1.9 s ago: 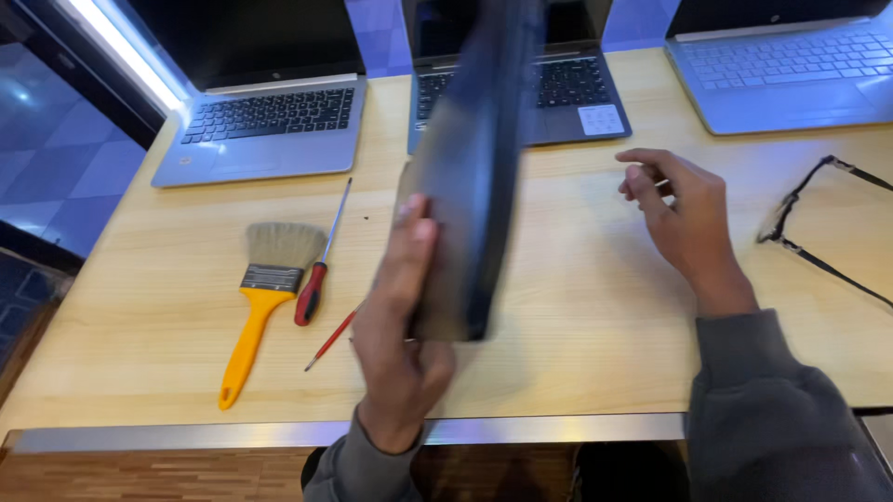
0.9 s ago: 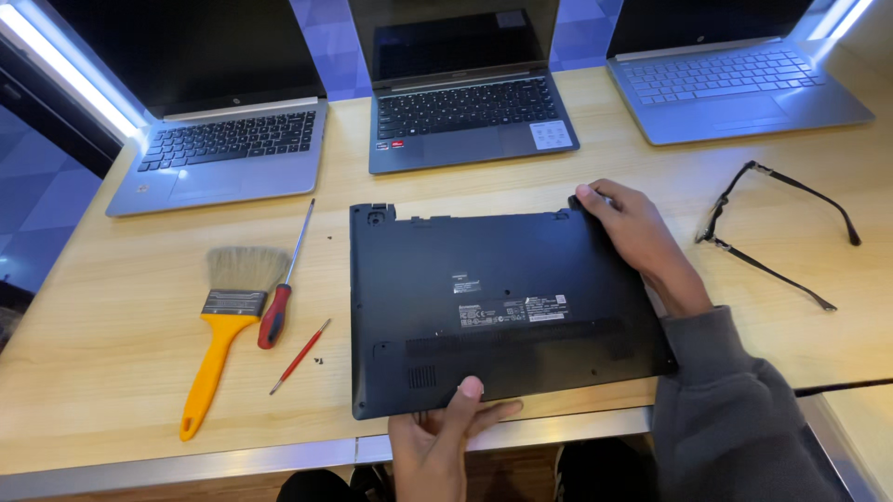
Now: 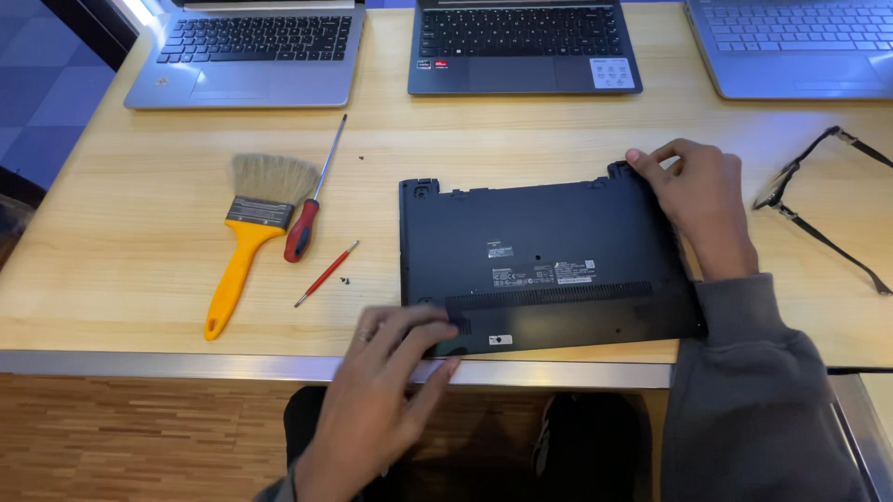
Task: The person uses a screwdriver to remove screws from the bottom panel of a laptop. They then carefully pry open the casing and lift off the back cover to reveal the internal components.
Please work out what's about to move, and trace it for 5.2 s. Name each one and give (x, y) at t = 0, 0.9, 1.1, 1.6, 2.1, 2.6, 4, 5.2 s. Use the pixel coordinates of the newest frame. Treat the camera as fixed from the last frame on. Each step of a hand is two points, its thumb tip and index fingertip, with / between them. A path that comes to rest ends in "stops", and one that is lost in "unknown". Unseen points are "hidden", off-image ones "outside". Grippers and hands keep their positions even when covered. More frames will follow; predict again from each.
black laptop bottom cover: (547, 265) (537, 255) (530, 255) (533, 252) (550, 245) (560, 250) (549, 249) (555, 266)
left hand: (456, 359)/(456, 334) (421, 330)/(441, 291) (428, 327)/(437, 291) (404, 315)/(421, 276) (384, 278)/(413, 264) (406, 282)/(412, 272) (414, 302)/(459, 289) (399, 291)/(446, 279)
right hand: (629, 152)/(647, 170) (632, 342)/(645, 270) (629, 343)/(649, 272) (625, 333)/(645, 270) (653, 304)/(675, 241) (664, 317)/(706, 229) (659, 311)/(683, 250) (625, 166)/(618, 163)

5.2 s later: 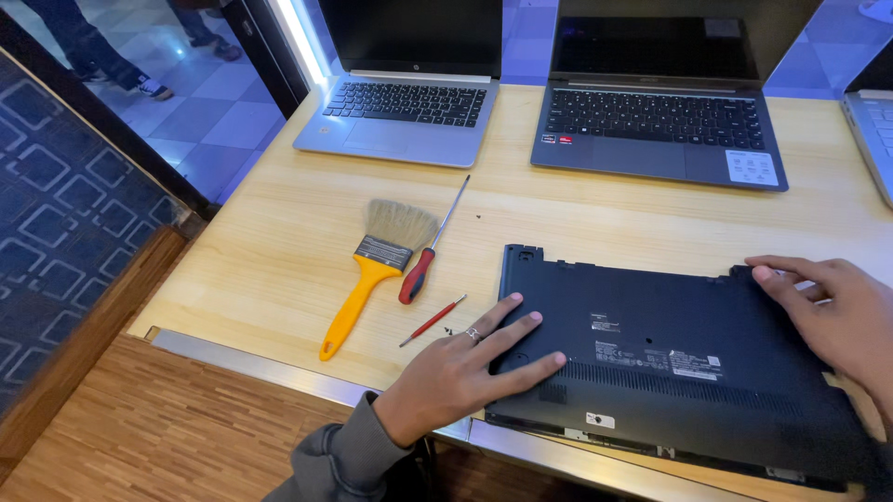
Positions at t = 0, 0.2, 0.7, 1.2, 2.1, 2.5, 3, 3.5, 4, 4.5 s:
black Lenovo laptop: (670, 368) (670, 368) (670, 368) (670, 368) (670, 368) (651, 375) (662, 372) stops
black laptop bottom cover: (673, 363) (662, 361) (670, 353) (669, 358) (663, 355) (644, 371) (658, 368) stops
left hand: (507, 357)/(561, 357) (491, 358)/(560, 335) (536, 376)/(561, 319) (494, 352)/(557, 331) (497, 409)/(537, 349) (528, 278)/(521, 230) (544, 280)/(537, 256) (539, 275)/(533, 259) (538, 280)/(536, 252) (560, 246)/(549, 216)
right hand: (761, 268)/(751, 262) (763, 268)/(755, 271) (807, 306)/(754, 266) (810, 365)/(761, 254) (825, 342)/(774, 270) (808, 321)/(780, 283) (830, 343)/(777, 277) (814, 342)/(770, 273) (846, 343)/(765, 268) (807, 304)/(755, 254)

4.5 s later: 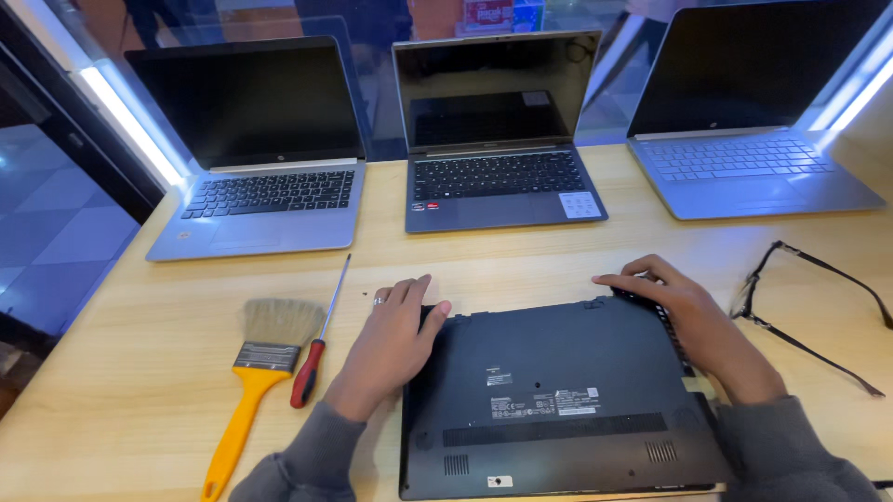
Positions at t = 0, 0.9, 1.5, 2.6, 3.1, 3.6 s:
black Lenovo laptop: (555, 402) (569, 395) (580, 397) (540, 360) (536, 366) (551, 363)
black laptop bottom cover: (553, 399) (570, 393) (579, 396) (538, 360) (533, 367) (546, 364)
left hand: (444, 307)/(429, 280) (505, 322)/(461, 334) (494, 313)/(446, 336) (468, 320)/(435, 337) (424, 429)/(471, 320) (356, 407)/(343, 399)
right hand: (644, 312)/(597, 281) (617, 300)/(607, 239) (744, 397)/(722, 350) (610, 317)/(599, 267) (599, 305)/(594, 267) (574, 258)/(561, 241)

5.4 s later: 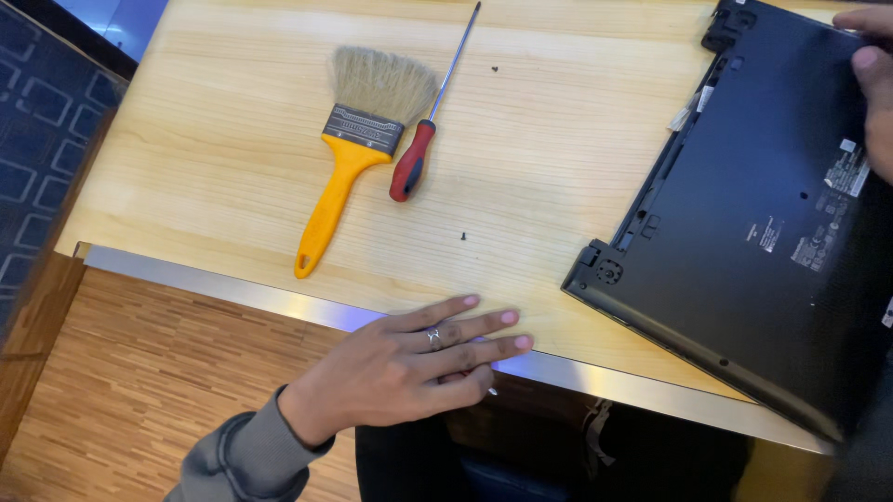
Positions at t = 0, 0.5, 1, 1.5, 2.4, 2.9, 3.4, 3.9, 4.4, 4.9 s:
black Lenovo laptop: (760, 223) (760, 223) (760, 223) (760, 223) (760, 223) (790, 214) (809, 204) (784, 219) stops
black laptop bottom cover: (760, 223) (760, 223) (760, 223) (760, 223) (760, 223) (790, 214) (809, 204) (784, 219) stops
thin red precision screwdriver: (486, 388) hidden hidden hidden hidden (606, 147) (611, 172) (616, 196) hidden hidden
left hand: (492, 377)/(481, 381) (470, 329)/(496, 320) (478, 326)/(482, 287) (462, 261)/(483, 258) (649, 116)/(679, 104) (611, 93)/(608, 166) (616, 136)/(606, 192) (647, 163)/(636, 168) (658, 204)/(613, 180) (628, 179)/(723, 122)

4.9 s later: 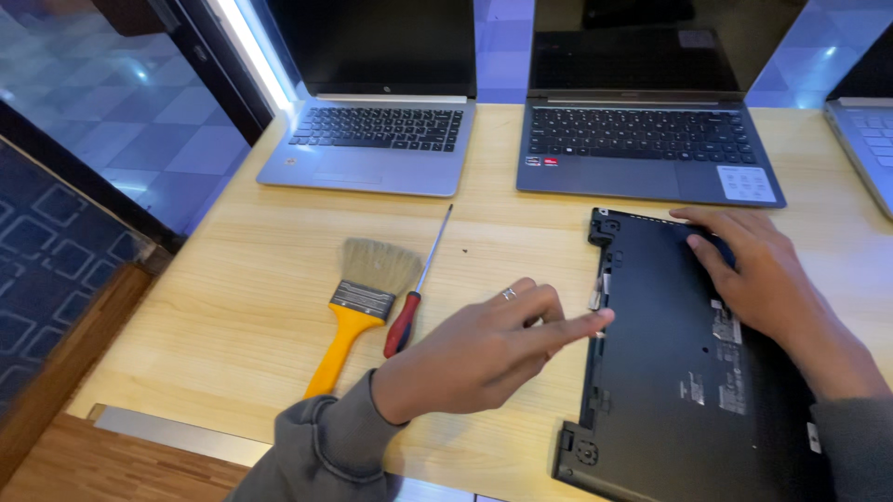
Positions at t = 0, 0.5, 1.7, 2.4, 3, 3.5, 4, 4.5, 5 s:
left hand: (558, 350)/(606, 316) (559, 350)/(557, 348) (599, 494)/(601, 469) (615, 464)/(561, 461) (585, 477)/(604, 464) (633, 483)/(560, 455) (596, 453)/(581, 453) (634, 468)/(616, 449) (586, 465)/(576, 469)
right hand: (692, 245)/(675, 214) (690, 244)/(673, 216) (692, 247)/(675, 216) (692, 246)/(674, 217) (693, 245)/(671, 216) (693, 244)/(675, 217) (691, 247)/(669, 216) (692, 245)/(672, 216) (692, 240)/(704, 237)

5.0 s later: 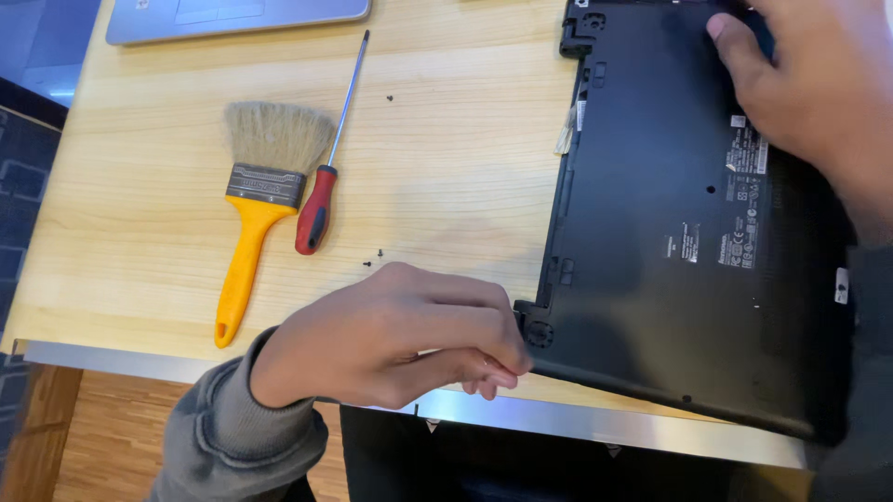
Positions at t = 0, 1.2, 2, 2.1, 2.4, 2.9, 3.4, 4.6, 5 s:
black laptop bottom cover: (695, 216) (695, 216) (695, 216) (695, 216) (695, 216) (697, 223) (706, 210) (701, 231) (701, 254)
thin red precision screwdriver: hidden (501, 358) (511, 340) (502, 338) (460, 327) (462, 337) (464, 338) hidden hidden
left hand: (516, 376)/(506, 379) (581, 391)/(519, 355) (588, 372)/(475, 343) (575, 337)/(473, 339) (480, 264)/(472, 319) (517, 374)/(536, 304) (509, 360)/(532, 290) (439, 339)/(476, 262) (373, 329)/(406, 255)
right hand: (721, 19)/(742, 11) (717, 26)/(726, 8) (721, 26)/outside (722, 23)/outside (722, 21)/outside (722, 21)/outside (736, 13)/outside outside outside

